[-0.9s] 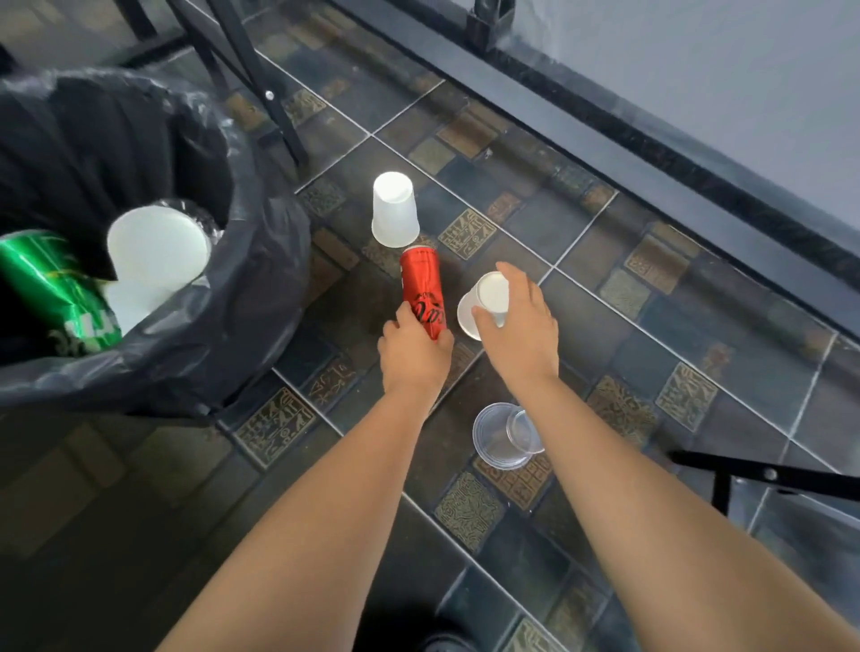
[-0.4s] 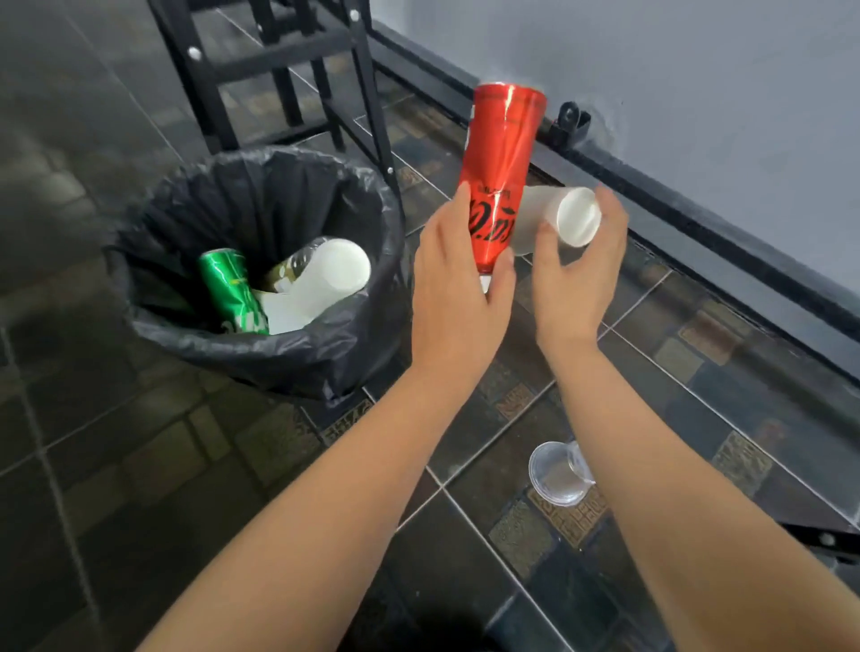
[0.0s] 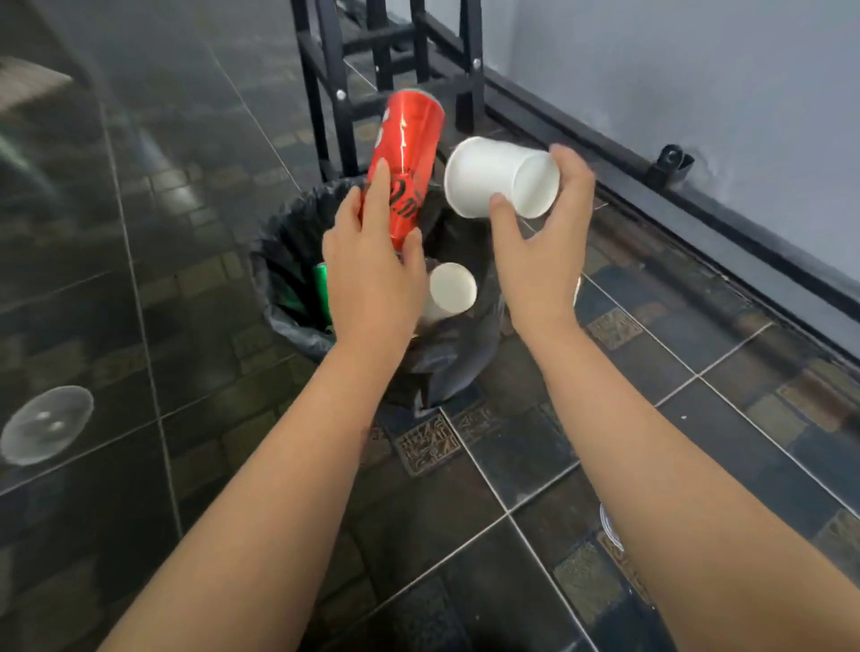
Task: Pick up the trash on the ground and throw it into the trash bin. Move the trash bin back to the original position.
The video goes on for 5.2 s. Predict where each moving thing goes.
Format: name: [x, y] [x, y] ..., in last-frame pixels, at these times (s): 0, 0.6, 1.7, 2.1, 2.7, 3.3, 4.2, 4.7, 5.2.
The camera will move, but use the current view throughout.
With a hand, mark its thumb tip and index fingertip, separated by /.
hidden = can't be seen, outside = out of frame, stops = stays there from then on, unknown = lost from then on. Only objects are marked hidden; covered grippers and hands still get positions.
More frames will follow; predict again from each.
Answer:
red Coca-Cola can: [403, 164] [370, 311] stops
white paper cup: [500, 179] [436, 273] stops
white paper cup: [562, 295] [562, 295] [562, 295] [566, 286] [574, 306] [558, 184] [362, 248] [376, 267] [376, 267]
clear plastic cup: [609, 527] hidden [632, 406] [609, 383] [630, 379] [649, 227] [410, 219] [398, 233] [398, 233]
left hand: [411, 232]/[376, 164] [368, 270]/[352, 249] [584, 353]/[570, 314] [582, 308]/[578, 266] [585, 314]/[580, 280] [581, 182]/[568, 123] [369, 259]/[344, 241] [289, 253]/[274, 236] [289, 258]/[282, 230]
right hand: [503, 201]/[555, 155] [456, 242]/[482, 216] [645, 417]/[672, 395] [622, 373]/[647, 351] [639, 375]/[672, 340] [655, 223]/[715, 182] [402, 235]/[426, 227] [465, 235]/[481, 208] [474, 223]/[481, 202]

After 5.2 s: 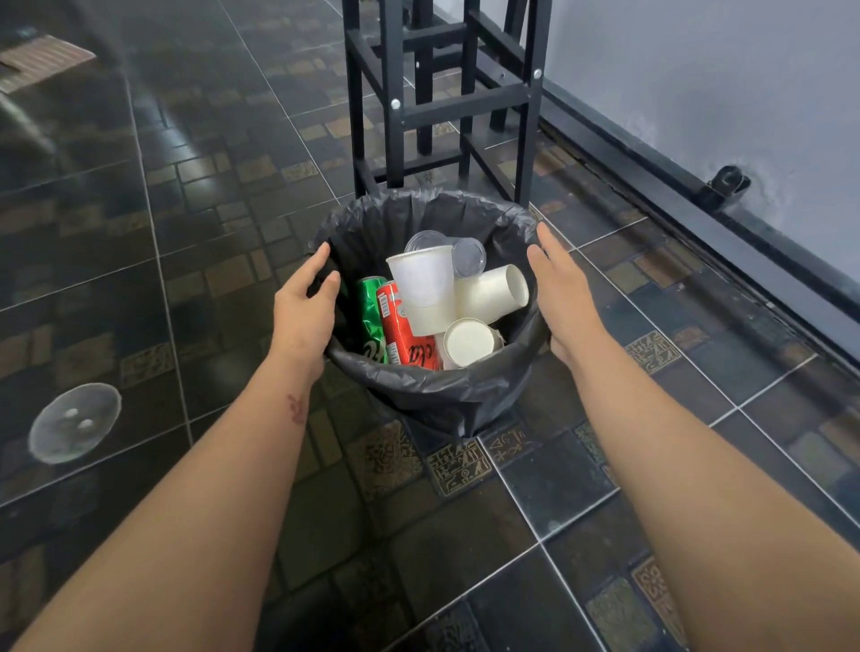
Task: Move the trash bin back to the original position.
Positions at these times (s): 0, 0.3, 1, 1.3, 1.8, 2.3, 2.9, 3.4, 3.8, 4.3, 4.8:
white paper cup: [490, 294] [518, 293] hidden hidden hidden hidden hidden hidden hidden hidden hidden
white paper cup: [425, 288] [446, 282] hidden hidden hidden hidden hidden hidden hidden hidden hidden
clear plastic cup: [447, 251] [467, 232] hidden hidden hidden hidden hidden hidden hidden hidden hidden
left hand: [337, 277]/[330, 246] [343, 244]/[333, 215] unknown
right hand: [532, 249]/[538, 226] [571, 237]/[582, 216] unknown

